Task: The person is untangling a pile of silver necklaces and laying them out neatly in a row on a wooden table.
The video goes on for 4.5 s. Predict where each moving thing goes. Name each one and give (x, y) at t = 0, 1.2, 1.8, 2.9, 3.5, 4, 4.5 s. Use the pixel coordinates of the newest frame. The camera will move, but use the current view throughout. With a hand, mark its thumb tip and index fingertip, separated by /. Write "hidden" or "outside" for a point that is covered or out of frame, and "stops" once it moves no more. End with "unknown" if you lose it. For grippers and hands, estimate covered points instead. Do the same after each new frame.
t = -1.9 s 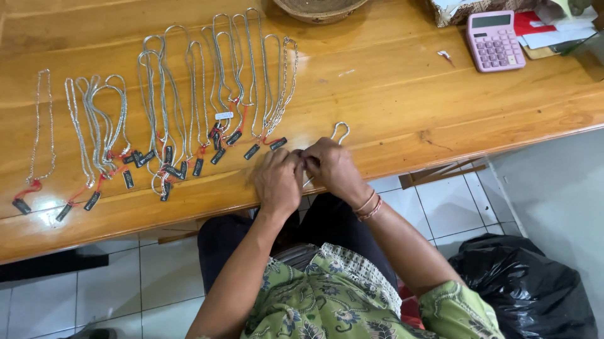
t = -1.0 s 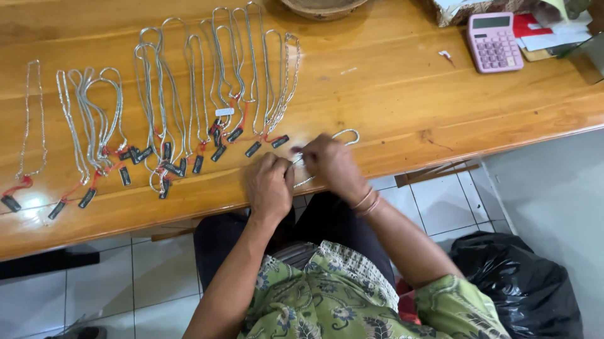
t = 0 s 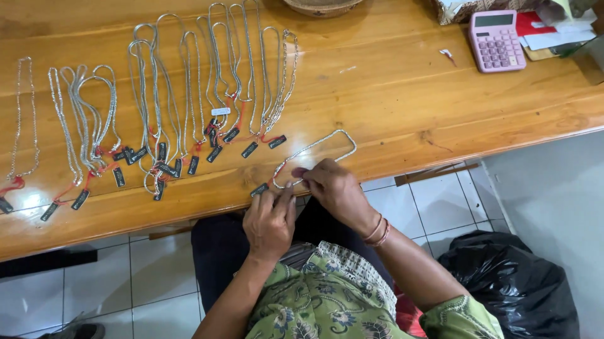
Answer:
small maroon polishing cloth: (301, 174) (321, 169) (307, 180) (302, 194) (293, 209) (295, 206) (295, 199)
left hand: (294, 197)/(292, 185) (312, 164)/(309, 156) (304, 175)/(306, 175) (300, 193)/(301, 192) (283, 197)/(293, 202) (281, 210)/(292, 207) (292, 205)/(287, 181)
right hand: (305, 181)/(300, 179) (331, 164)/(319, 156) (305, 188)/(305, 176) (293, 212)/(294, 191) (311, 196)/(304, 202) (308, 202)/(307, 182) (295, 207)/(298, 201)

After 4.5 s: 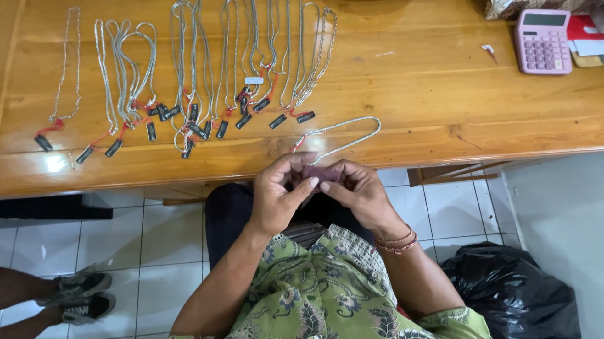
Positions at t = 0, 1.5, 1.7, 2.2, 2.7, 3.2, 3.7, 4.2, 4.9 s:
silver chain necklace with red string and black tag: (337, 139) (337, 139) (337, 139) (337, 139) (334, 141) (330, 140) (326, 141) (325, 144) (329, 137)
small maroon polishing cloth: (320, 175) (317, 177) (319, 184) (321, 186) (362, 131) (316, 134) (344, 121) (353, 119) (367, 126)
left hand: (318, 179)/(316, 155) (315, 180)/(305, 153) (316, 186)/(319, 171) (322, 184)/(326, 178) (302, 145)/(298, 146) (299, 152)/(294, 155) (298, 148)/(292, 157) (296, 150)/(289, 155) (297, 149)/(293, 149)
right hand: (319, 184)/(321, 178) (325, 184)/(322, 173) (321, 191)/(319, 176) (328, 185)/(327, 184) (358, 134)/(360, 128) (317, 137)/(316, 134) (347, 124)/(344, 121) (353, 120)/(354, 120) (368, 129)/(365, 124)

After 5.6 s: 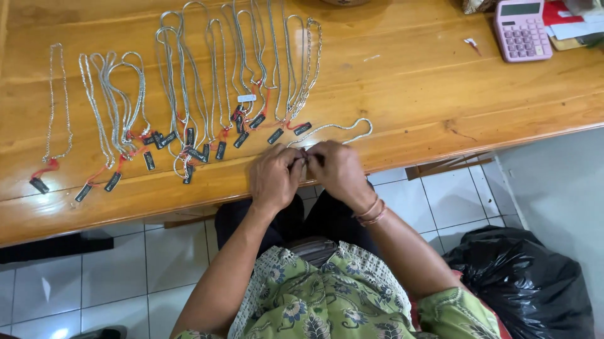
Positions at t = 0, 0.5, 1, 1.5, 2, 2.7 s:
silver chain necklace with red string and black tag: (330, 137) (326, 139) (321, 147) (319, 150) (324, 148) (309, 156)
small maroon polishing cloth: (310, 158) (335, 142) (303, 137) (335, 126) (351, 124) (307, 145)
left hand: (303, 162)/(301, 159) (301, 166)/(299, 163) (291, 164)/(288, 156) (290, 168)/(286, 163) (296, 152)/(288, 155) (294, 150)/(291, 152)
right hand: (310, 158)/(306, 155) (336, 145)/(330, 142) (303, 141)/(299, 137) (337, 128)/(332, 125) (351, 126)/(350, 124) (309, 148)/(309, 144)

